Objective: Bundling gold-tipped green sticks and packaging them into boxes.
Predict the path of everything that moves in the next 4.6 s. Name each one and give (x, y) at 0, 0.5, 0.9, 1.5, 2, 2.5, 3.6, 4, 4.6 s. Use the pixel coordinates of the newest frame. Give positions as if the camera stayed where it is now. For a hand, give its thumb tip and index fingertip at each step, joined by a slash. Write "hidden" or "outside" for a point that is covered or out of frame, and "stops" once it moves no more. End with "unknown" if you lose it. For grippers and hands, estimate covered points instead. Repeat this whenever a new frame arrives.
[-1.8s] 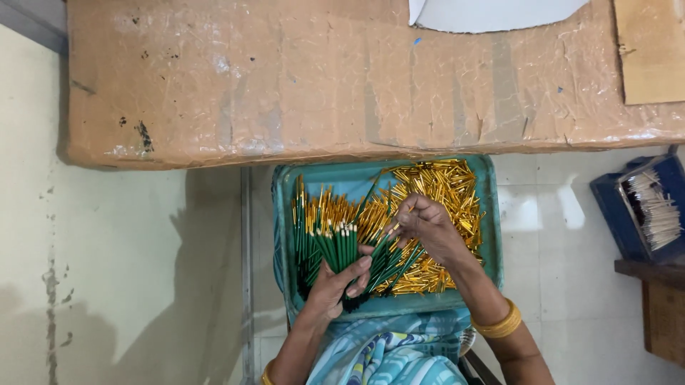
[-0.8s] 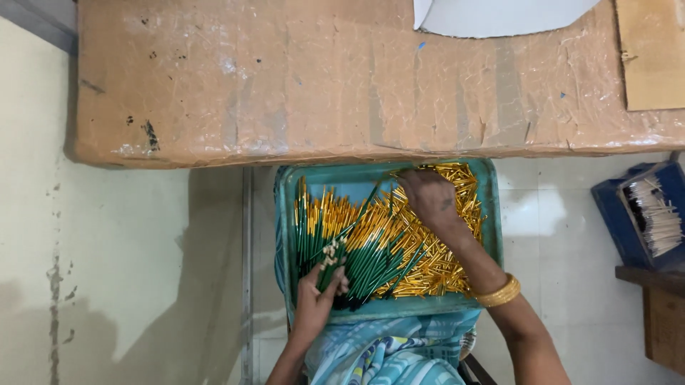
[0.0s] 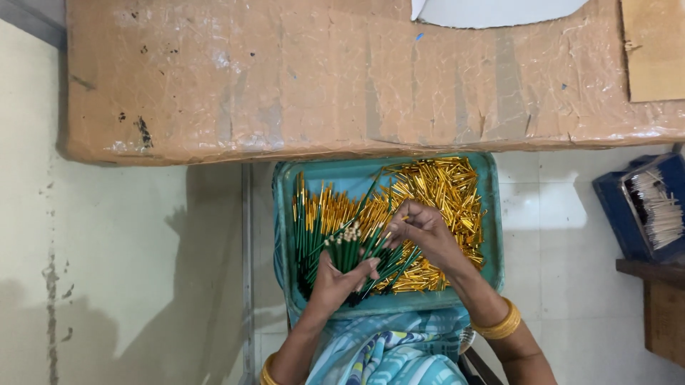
bundle of green sticks: (345, 252) (349, 264) (324, 261) (345, 244) (365, 269) (323, 266) (343, 252) (350, 266) (331, 249)
left hand: (375, 260)/(370, 260) (340, 277)/(342, 248) (338, 263)/(332, 249) (368, 258)/(374, 248) (360, 278)/(369, 250) (335, 275)/(336, 266) (370, 267)/(374, 257) (342, 278)/(340, 255) (359, 260)/(361, 246)
right hand: (396, 222)/(397, 225) (385, 203)/(385, 201) (396, 182)/(391, 169) (409, 210)/(404, 215) (391, 224)/(390, 232) (396, 186)/(397, 181) (400, 229)/(403, 230) (394, 191)/(393, 181) (396, 191)/(394, 186)

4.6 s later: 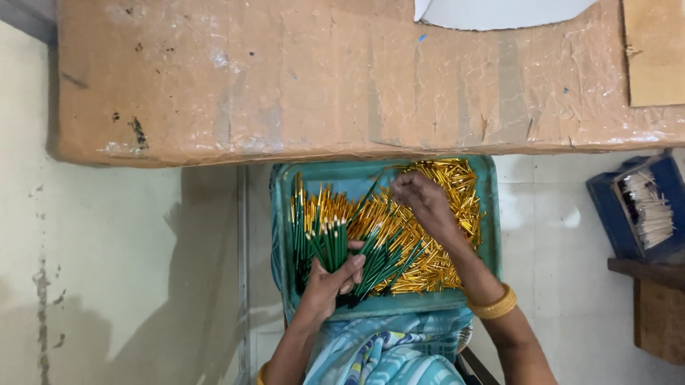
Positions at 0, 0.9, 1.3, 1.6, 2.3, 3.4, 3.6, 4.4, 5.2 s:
bundle of green sticks: (331, 248) (341, 270) (330, 261) (339, 249) (347, 272) (346, 249) (345, 250) (331, 259) (357, 273)
left hand: (359, 259)/(361, 246) (339, 280)/(338, 255) (343, 269)/(347, 258) (364, 263)/(368, 250) (338, 280)/(348, 253) (369, 262)/(375, 253) (373, 261)/(374, 253) (348, 268)/(356, 256) (358, 277)/(359, 256)
right hand: (397, 191)/(395, 185) (404, 185)/(399, 178) (410, 178)/(409, 170) (400, 213)/(396, 215) (398, 207)/(392, 205) (407, 217)/(404, 219) (401, 227)/(403, 229) (390, 191)/(393, 186) (390, 227)/(388, 234)

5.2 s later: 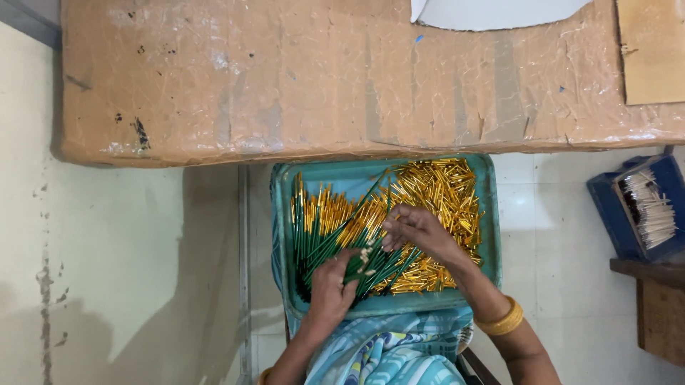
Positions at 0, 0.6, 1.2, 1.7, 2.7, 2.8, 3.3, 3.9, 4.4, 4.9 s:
bundle of green sticks: (356, 266) (320, 265) (349, 242) (365, 262) (345, 247) (349, 248) (366, 265) (327, 262) (347, 248) (339, 270)
left hand: (358, 270)/(359, 249) (331, 271)/(334, 261) (370, 252)/(377, 243) (357, 272)/(365, 244) (363, 259)/(372, 248) (368, 261)/(376, 249) (355, 281)/(362, 249) (337, 270)/(343, 258) (363, 262)/(371, 250) (334, 276)/(337, 255)
right hand: (390, 221)/(388, 229) (402, 177)/(395, 173) (411, 203)/(408, 208) (396, 214)/(393, 223) (400, 208)/(396, 211) (400, 211)/(397, 213) (385, 228)/(385, 233) (405, 181)/(403, 172) (400, 216)/(399, 220) (395, 185)/(407, 186)

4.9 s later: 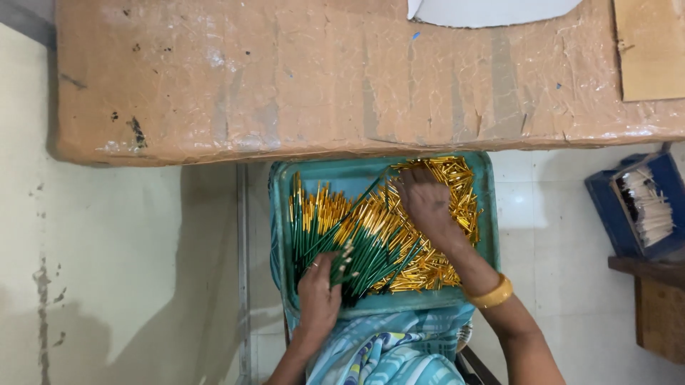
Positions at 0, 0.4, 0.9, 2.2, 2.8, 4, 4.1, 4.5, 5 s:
bundle of green sticks: (339, 267) (328, 263) (350, 247) (339, 254) (346, 252) (335, 251) (337, 251) (354, 263) (319, 265)
left hand: (334, 273)/(338, 252) (339, 270)/(346, 259) (365, 261)/(373, 249) (360, 264)/(364, 247) (368, 257)/(372, 251) (361, 261)/(366, 242) (363, 261)/(370, 245) (368, 268)/(372, 252) (331, 272)/(337, 264)
right hand: (395, 183)/(407, 183) (409, 175)/(411, 171) (407, 210)/(403, 214) (402, 192)/(402, 187) (394, 224)/(395, 228) (403, 203)/(400, 202) (406, 207)/(405, 212) (393, 225)/(392, 230) (417, 193)/(414, 184)

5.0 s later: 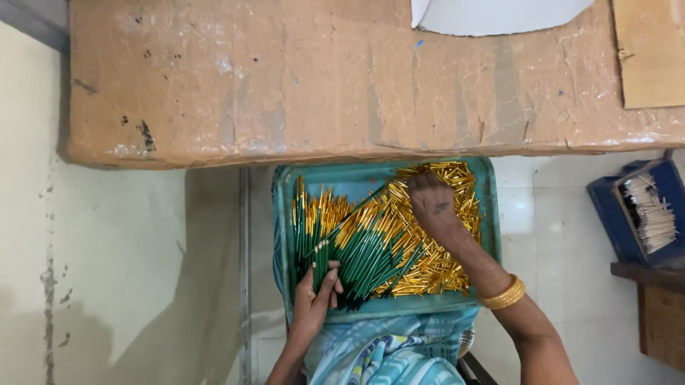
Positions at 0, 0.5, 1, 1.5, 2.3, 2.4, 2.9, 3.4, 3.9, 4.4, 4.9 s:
bundle of green sticks: (320, 265) (340, 255) (355, 249) (342, 268) (353, 252) (353, 253) (362, 259) (317, 267) (347, 254) (357, 254) (317, 270)
left hand: (333, 272)/(338, 264) (356, 265)/(359, 243) (374, 263)/(380, 250) (334, 276)/(342, 253) (363, 261)/(372, 244) (369, 262)/(381, 252) (373, 265)/(375, 260) (331, 271)/(337, 269) (361, 269)/(366, 249) (373, 265)/(376, 263) (331, 275)/(334, 268)
right hand: (418, 194)/(415, 185) (411, 201)/(411, 192) (410, 216)/(408, 220) (399, 214)/(396, 213) (405, 211)/(404, 208) (405, 213)/(402, 216) (393, 226)/(394, 230) (412, 186)/(407, 178) (405, 204)/(406, 200) (396, 233)/(395, 236) (410, 183)/(406, 176)

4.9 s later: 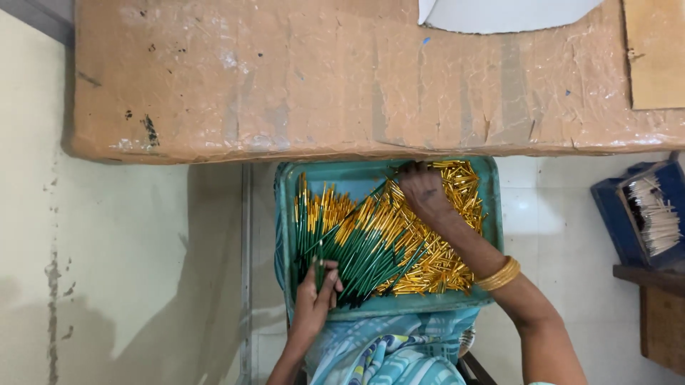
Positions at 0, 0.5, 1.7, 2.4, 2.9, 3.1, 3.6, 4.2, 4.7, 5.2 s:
bundle of green sticks: (319, 267) (329, 254) (362, 253) (345, 240) (359, 238) (360, 238) (367, 261) hidden hidden hidden
left hand: (333, 272)/(336, 266) (341, 264)/(342, 242) (346, 261)/(356, 239) (341, 257)/(343, 238) (370, 259)/(380, 240) (371, 258)/(382, 243) (375, 265)/(378, 252) (357, 224)/(363, 209) (360, 227)/(360, 215) (374, 253)/(396, 259)
right hand: (413, 182)/(409, 175) (416, 185)/(426, 178) (392, 202)/(389, 208) (405, 175)/(391, 167) (413, 203)/(408, 205) (418, 205)/(410, 211) (400, 218)/(400, 222) (396, 177)/(392, 172) (412, 181)/(414, 175) (413, 203)/(410, 208)

